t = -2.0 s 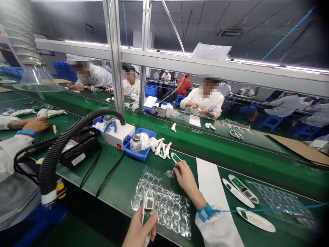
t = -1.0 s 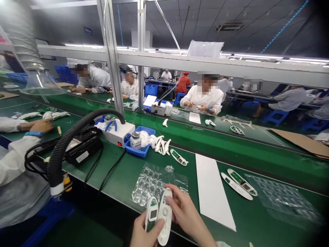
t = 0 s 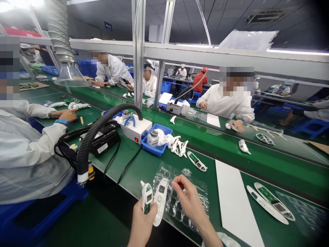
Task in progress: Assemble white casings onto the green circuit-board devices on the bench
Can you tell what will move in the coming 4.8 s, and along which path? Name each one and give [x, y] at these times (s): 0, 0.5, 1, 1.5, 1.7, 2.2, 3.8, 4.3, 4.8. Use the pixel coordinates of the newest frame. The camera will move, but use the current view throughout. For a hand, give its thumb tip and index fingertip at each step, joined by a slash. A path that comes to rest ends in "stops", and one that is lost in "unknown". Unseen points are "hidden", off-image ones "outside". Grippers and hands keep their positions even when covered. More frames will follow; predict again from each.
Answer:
white device body with green circuit board: [147, 198] [152, 199] [137, 207] [42, 231] [49, 223] [41, 228] [130, 223] [189, 230] [245, 237]
white casing with button holes: [160, 202] [166, 202] [151, 209] [53, 218] [55, 215] [44, 221] [133, 231] hidden hidden
left hand: [158, 200]/[157, 199] [161, 201]/[160, 200] [153, 204]/[152, 204] [53, 212]/[72, 213] [61, 203]/[78, 208] [52, 206]/[72, 209] [140, 217]/[140, 205] unknown
right hand: [175, 180]/[175, 188] [170, 188]/[170, 192] [154, 196]/[156, 197] [84, 190]/[80, 207] [87, 188]/[82, 206] [79, 191]/[75, 208] [134, 238]/[131, 217] unknown

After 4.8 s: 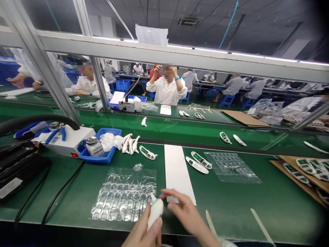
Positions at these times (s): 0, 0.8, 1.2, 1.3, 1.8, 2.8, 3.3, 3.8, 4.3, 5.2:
white device body with green circuit board: [155, 212] [171, 187] [165, 195] [163, 196] [160, 198] [162, 198] [164, 121] stops
white casing with button holes: hidden [172, 192] [165, 198] [163, 199] [162, 201] [163, 201] hidden hidden hidden hidden
white device body with green circuit board: [225, 137] [225, 137] [225, 137] [225, 137] [225, 137] [225, 137] [225, 137] [167, 129] [137, 167] [113, 178]
left hand: [161, 210]/[160, 200] [173, 181]/[175, 186] [159, 181]/[170, 195] [156, 181]/[168, 193] [156, 182]/[167, 197] [159, 189]/[164, 199] unknown
right hand: [169, 197]/[163, 194] [187, 177]/[188, 182] [169, 185]/[170, 191] [166, 184]/[167, 189] [163, 184]/[165, 188] [162, 189]/[160, 189] [179, 131]/[180, 130] [177, 135]/[176, 136] [156, 168]/[157, 171] [155, 162]/[152, 164]

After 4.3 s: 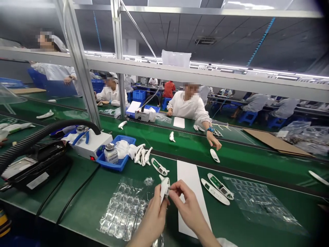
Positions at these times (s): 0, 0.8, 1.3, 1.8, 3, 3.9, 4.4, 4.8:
white device body with green circuit board: [164, 190] [136, 195] hidden hidden outside outside outside outside
white casing with button holes: [215, 192] [215, 192] [211, 196] hidden [102, 241] [101, 243] outside outside
left hand: [167, 197]/[165, 185] [144, 198]/[142, 202] unknown
right hand: [171, 187]/[171, 191] [168, 179]/[164, 180] [212, 188]/[202, 182] [140, 204]/[135, 202] [111, 213]/[112, 223] [102, 225]/[107, 221] outside outside

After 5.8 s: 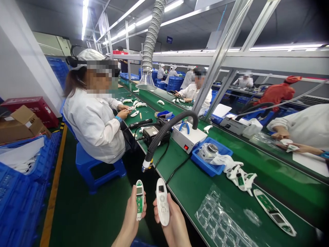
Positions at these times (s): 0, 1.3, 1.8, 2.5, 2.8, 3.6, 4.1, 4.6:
white device body with green circuit board: [139, 200] outside outside hidden outside hidden hidden hidden
white casing with button holes: [162, 202] [210, 234] hidden hidden hidden outside outside outside
left hand: [137, 186]/[146, 194] [219, 239]/[208, 221] unknown
right hand: [168, 191]/[156, 198] outside/[199, 225] unknown

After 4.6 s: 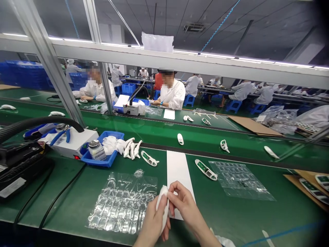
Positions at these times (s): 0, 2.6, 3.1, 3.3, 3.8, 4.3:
white device body with green circuit board: [162, 207] [134, 130] stops
white device body with green circuit board: [225, 146] [106, 213] [98, 220] [94, 222] [86, 229] [65, 239]
white casing with button holes: [180, 139] [180, 139] [145, 134] [138, 144] [71, 230] outside
left hand: [166, 195]/[170, 210] [108, 199]/[122, 211] unknown
right hand: [168, 190]/[170, 193] [134, 180]/[132, 185] [147, 135]/[149, 134] unknown

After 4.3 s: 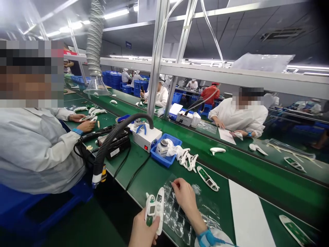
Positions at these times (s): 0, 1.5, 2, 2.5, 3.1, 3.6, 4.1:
white device body with green circuit board: [151, 210] [151, 209] [121, 209] [90, 210] [82, 215] [86, 210] [101, 234]
white casing with button holes: [160, 210] [163, 208] hidden hidden [78, 208] [86, 221] [116, 240]
right hand: [175, 182]/[174, 186] [165, 194]/[171, 199] unknown

